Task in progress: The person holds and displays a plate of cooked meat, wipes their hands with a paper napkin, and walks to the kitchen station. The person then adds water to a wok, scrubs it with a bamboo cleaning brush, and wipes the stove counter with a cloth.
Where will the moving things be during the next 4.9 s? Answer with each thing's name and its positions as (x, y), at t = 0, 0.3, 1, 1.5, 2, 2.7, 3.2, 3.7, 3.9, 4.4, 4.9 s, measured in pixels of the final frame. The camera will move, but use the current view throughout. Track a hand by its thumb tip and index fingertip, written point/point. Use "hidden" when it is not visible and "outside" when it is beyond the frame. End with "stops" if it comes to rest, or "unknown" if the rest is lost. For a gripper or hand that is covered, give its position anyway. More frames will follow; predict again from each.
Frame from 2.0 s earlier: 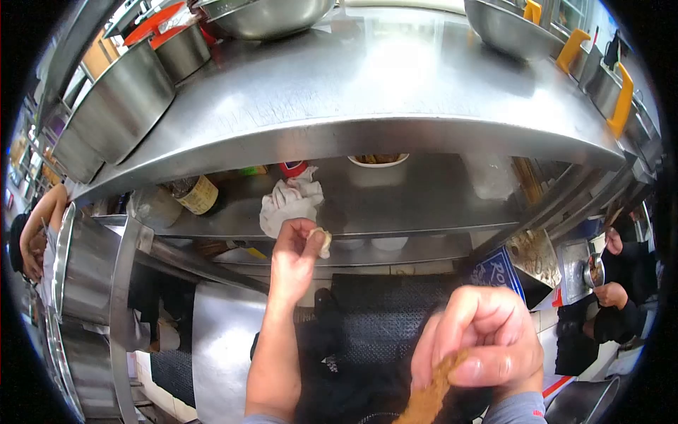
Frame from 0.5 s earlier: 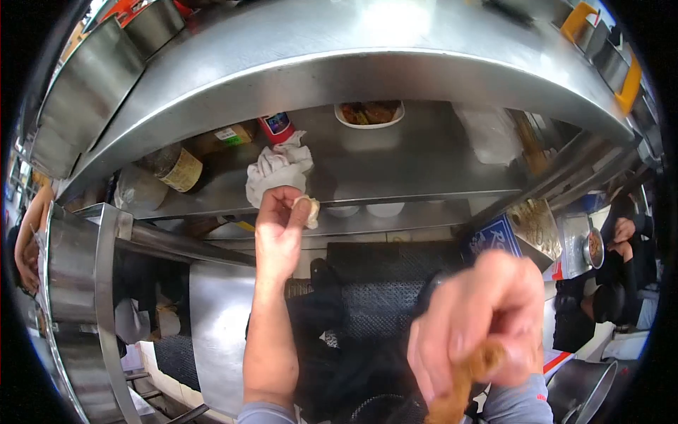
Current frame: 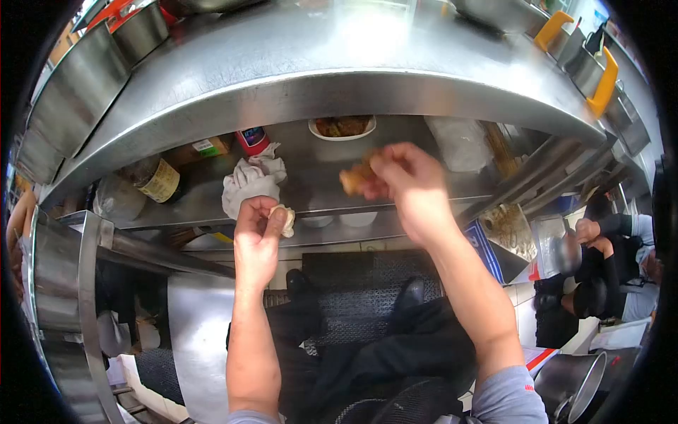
small stained tissue wad: (285, 219) (287, 219) (283, 217) (281, 218) (368, 256) (378, 258) (371, 252) (342, 229) (333, 223) (327, 219) (337, 217)
left hand: (281, 209)/(277, 204) (281, 208)/(277, 203) (275, 207)/(270, 201) (271, 206)/(269, 200) (364, 258)/(360, 238) (369, 254)/(367, 248) (370, 254)/(367, 243) (325, 229)/(323, 223) (317, 225)/(314, 219) (312, 218)/(309, 215) (322, 216)/(319, 213)
right hand: (377, 157)/(372, 159) (338, 109)/(343, 101) (399, 219)/(397, 207) (403, 268)/(401, 260) (376, 262)/(372, 246) (379, 256)/(383, 244) (384, 256)/(379, 241) (476, 112)/(474, 106) (460, 118)/(462, 112) (458, 114)/(461, 108) (447, 111)/(443, 96)

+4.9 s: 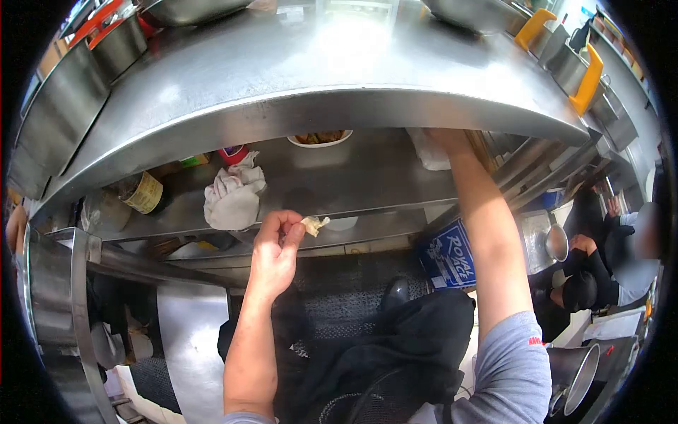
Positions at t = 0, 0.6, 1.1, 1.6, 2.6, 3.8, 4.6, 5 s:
small stained tissue wad: (314, 225) (312, 223) (306, 215) (318, 293) hidden outside hidden hidden
white paper napkin: hidden hidden hidden (368, 281) (366, 342) outside (343, 312) (326, 264)
left hand: (299, 225)/(296, 221) (299, 225)/(296, 220) (291, 216)/(294, 211) (307, 296)/(316, 277) (344, 342)/(349, 330) outside (334, 314)/(337, 299) (329, 260)/(323, 249)
right hand: (425, 113)/(421, 98) (434, 109)/(434, 97) (515, 104)/(509, 96) (419, 261)/(406, 260) (402, 334)/(399, 323) outside (354, 322)/(358, 311) (353, 286)/(348, 263)

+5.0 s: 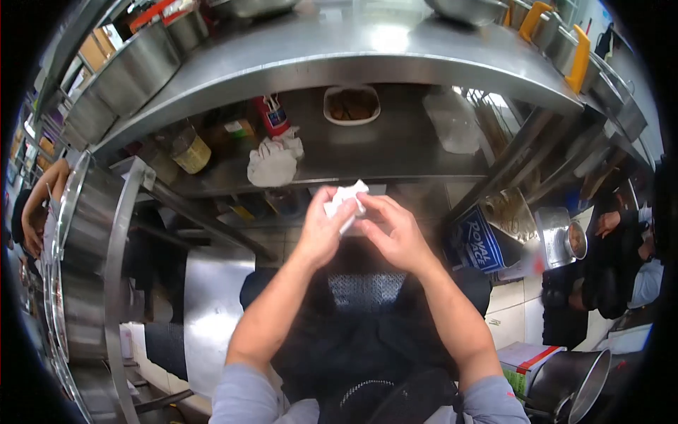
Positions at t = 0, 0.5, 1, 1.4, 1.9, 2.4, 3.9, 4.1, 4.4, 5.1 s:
white paper napkin: (346, 202) (378, 215) (372, 210) (365, 214) (370, 214) (373, 216) (373, 218) (372, 218) (373, 218) (359, 212)
left hand: (350, 200)/(346, 195) (383, 219)/(371, 211) (374, 213)/(365, 203) (368, 218)/(358, 208) (374, 218)/(363, 208) (377, 221)/(365, 211) (377, 223)/(366, 213) (377, 223)/(367, 213) (377, 224)/(366, 214) (365, 216)/(355, 207)
right hand: (367, 220)/(364, 198) (367, 112)/(369, 103) (345, 100)/(347, 88) (361, 91)/(370, 80) (360, 98)/(367, 85) (368, 96)/(373, 86) (365, 107)/(365, 95) (369, 101)/(368, 91) stops

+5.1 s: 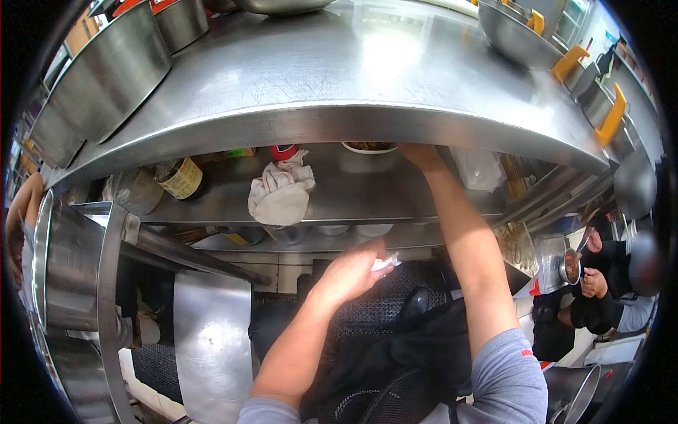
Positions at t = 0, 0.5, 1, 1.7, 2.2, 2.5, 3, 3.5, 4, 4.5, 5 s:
strip of brown cooked meat: hidden (402, 204) hidden hidden hidden (424, 310) hidden hidden hidden hidden hidden
white paper napkin: (386, 263) (355, 255) (353, 266) (359, 265) (358, 265) (358, 265) (362, 264) (357, 256) (381, 253) (392, 254) (449, 351)
left hand: (392, 268)/(380, 257) (363, 258)/(348, 246) (363, 270)/(348, 259) (368, 268)/(352, 257) (369, 270)/(353, 258) (365, 267)/(349, 260) (371, 268)/(355, 258) (362, 257)/(349, 250) (381, 256)/(378, 249) (380, 256)/(380, 253) (422, 361)/(417, 340)
right hand: (393, 126)/(394, 116) (413, 205)/(403, 181) (512, 373)/(517, 364) (484, 360)/(485, 361) (444, 375)/(449, 365) (431, 313)/(430, 300) (393, 116)/(400, 105) (423, 206)/(422, 188) (396, 256)/(391, 240) (408, 252)/(399, 239) (461, 348)/(462, 320)

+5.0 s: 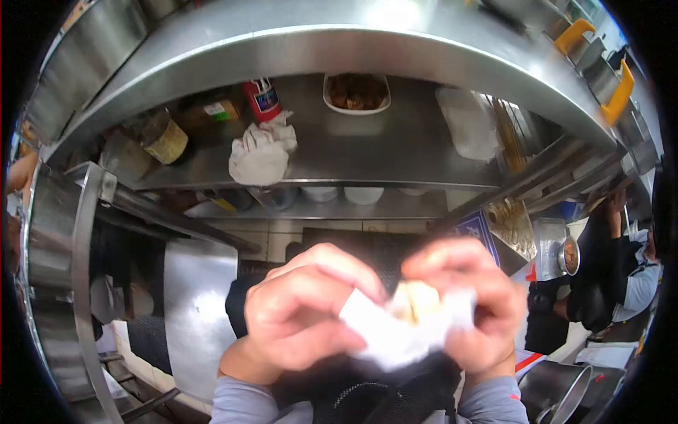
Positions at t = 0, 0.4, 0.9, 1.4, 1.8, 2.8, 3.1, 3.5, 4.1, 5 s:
white square bowl of cooked meat: (356, 92) (356, 92) (356, 92) (356, 92) (356, 92) (356, 92) (356, 92) (356, 92) (346, 99) (352, 111)
white paper napkin: (405, 329) (428, 406) (402, 388) (387, 233) (375, 228) (356, 221) (332, 205) (319, 186) (310, 186) (313, 186)
left hand: (370, 336)/(363, 308) outside (356, 406)/(346, 392) (373, 262)/(371, 241) (373, 237)/(372, 225) (354, 220)/(348, 217) (323, 200)/(322, 199) (328, 187)/(323, 176) (319, 186)/(314, 176) (309, 177)/(308, 175)
right hand: (422, 327)/(422, 288) (445, 422)/(420, 398) (424, 401)/(403, 375) (389, 258)/(410, 235) (384, 225)/(385, 220) (360, 242)/(367, 231) (380, 225)/(383, 207) (413, 160)/(413, 151) (355, 90)/(360, 79) (393, 78)/(394, 81)

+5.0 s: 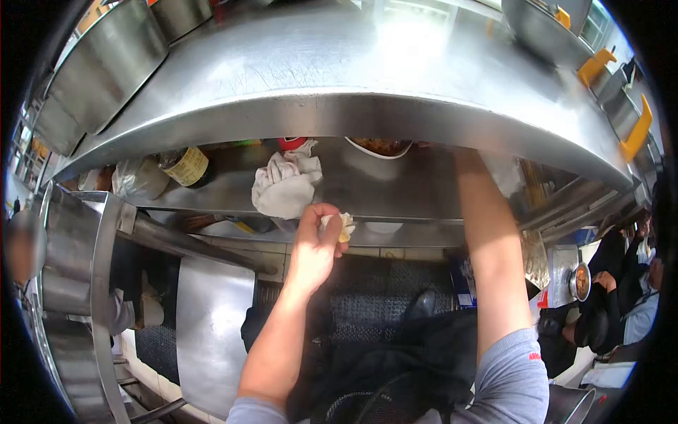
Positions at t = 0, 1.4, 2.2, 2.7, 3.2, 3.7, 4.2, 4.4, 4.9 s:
white square bowl of cooked meat: (378, 144) (365, 197) (358, 223) (363, 250) (351, 342) (366, 367) (382, 293) (397, 367) (417, 373)
white paper napkin: (341, 226) (327, 230) (309, 260) (312, 288) (279, 375) outside hidden hidden hidden
left hand: (337, 217)/(335, 213) (321, 203)/(325, 200) (292, 228)/(305, 213) (292, 256)/(303, 233) (230, 351)/(252, 278) (193, 398)/(205, 319) (193, 400)/(203, 325) (194, 401)/(205, 325) (199, 396)/(212, 325)
right hand: (421, 111)/(421, 113) (408, 185)/(405, 175) (419, 198)/(412, 188) (401, 242)/(415, 194) (429, 340)/(454, 232) outside/(537, 241) unknown

